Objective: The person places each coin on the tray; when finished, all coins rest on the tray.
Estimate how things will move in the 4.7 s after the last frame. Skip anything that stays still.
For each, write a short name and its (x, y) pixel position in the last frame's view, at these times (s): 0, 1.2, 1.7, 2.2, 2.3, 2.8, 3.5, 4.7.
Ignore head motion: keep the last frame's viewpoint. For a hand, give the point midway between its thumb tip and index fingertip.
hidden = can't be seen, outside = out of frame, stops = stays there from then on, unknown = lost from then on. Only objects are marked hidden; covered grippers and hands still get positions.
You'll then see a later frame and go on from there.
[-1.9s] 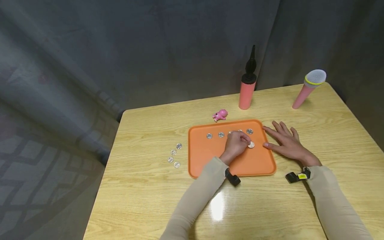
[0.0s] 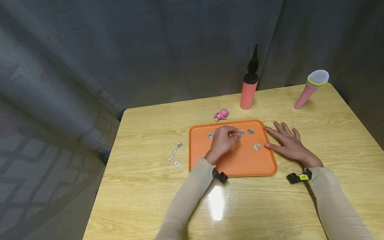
left hand: (243, 135) (181, 137) (178, 144) (181, 146) (181, 146) (182, 146) (180, 145) (179, 141)

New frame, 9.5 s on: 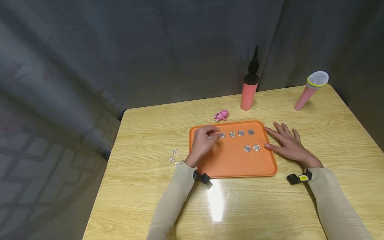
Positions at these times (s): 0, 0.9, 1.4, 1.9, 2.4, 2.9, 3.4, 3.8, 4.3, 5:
silver coin: (175, 152) (175, 152) (175, 152) (175, 152) (175, 152) (174, 152) (170, 150) (172, 146) (184, 142) (204, 140)
left hand: (223, 133) (182, 136) (173, 144) (175, 152) (176, 153) (175, 152) (170, 149) (172, 145) (184, 141) (205, 139)

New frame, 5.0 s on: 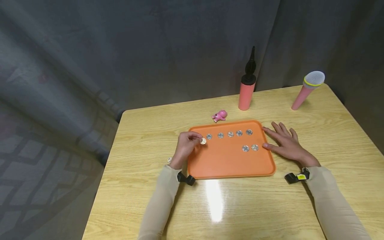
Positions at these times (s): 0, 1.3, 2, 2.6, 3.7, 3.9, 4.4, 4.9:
silver coin: (203, 141) (231, 147) (235, 148) stops
left hand: (204, 140) (234, 145) (238, 147) (240, 149) (234, 140) (229, 139) (210, 137) (188, 141)

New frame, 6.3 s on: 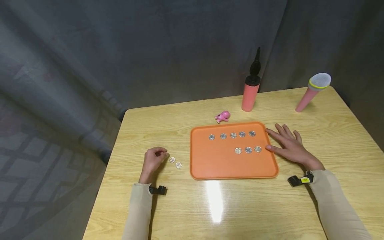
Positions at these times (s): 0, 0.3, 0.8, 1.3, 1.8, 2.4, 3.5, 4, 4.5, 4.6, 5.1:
silver coin: (172, 159) (172, 159) (172, 159) (172, 159) (171, 157) (169, 154) (186, 146) (202, 143) (215, 146) (218, 146) (227, 150)
left hand: (169, 154) (173, 158) (174, 161) (174, 160) (171, 159) (167, 155) (186, 145) (202, 143) (217, 144) (219, 146) (228, 149)

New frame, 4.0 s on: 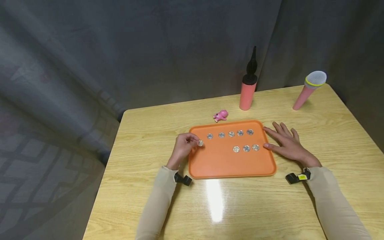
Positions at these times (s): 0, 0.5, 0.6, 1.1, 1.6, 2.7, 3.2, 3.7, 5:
silver coin: (200, 143) (213, 145) (216, 145) (225, 149) stops
left hand: (201, 142) (215, 144) (217, 145) (226, 148) (228, 149) (206, 138) (184, 144) (174, 154) (180, 166)

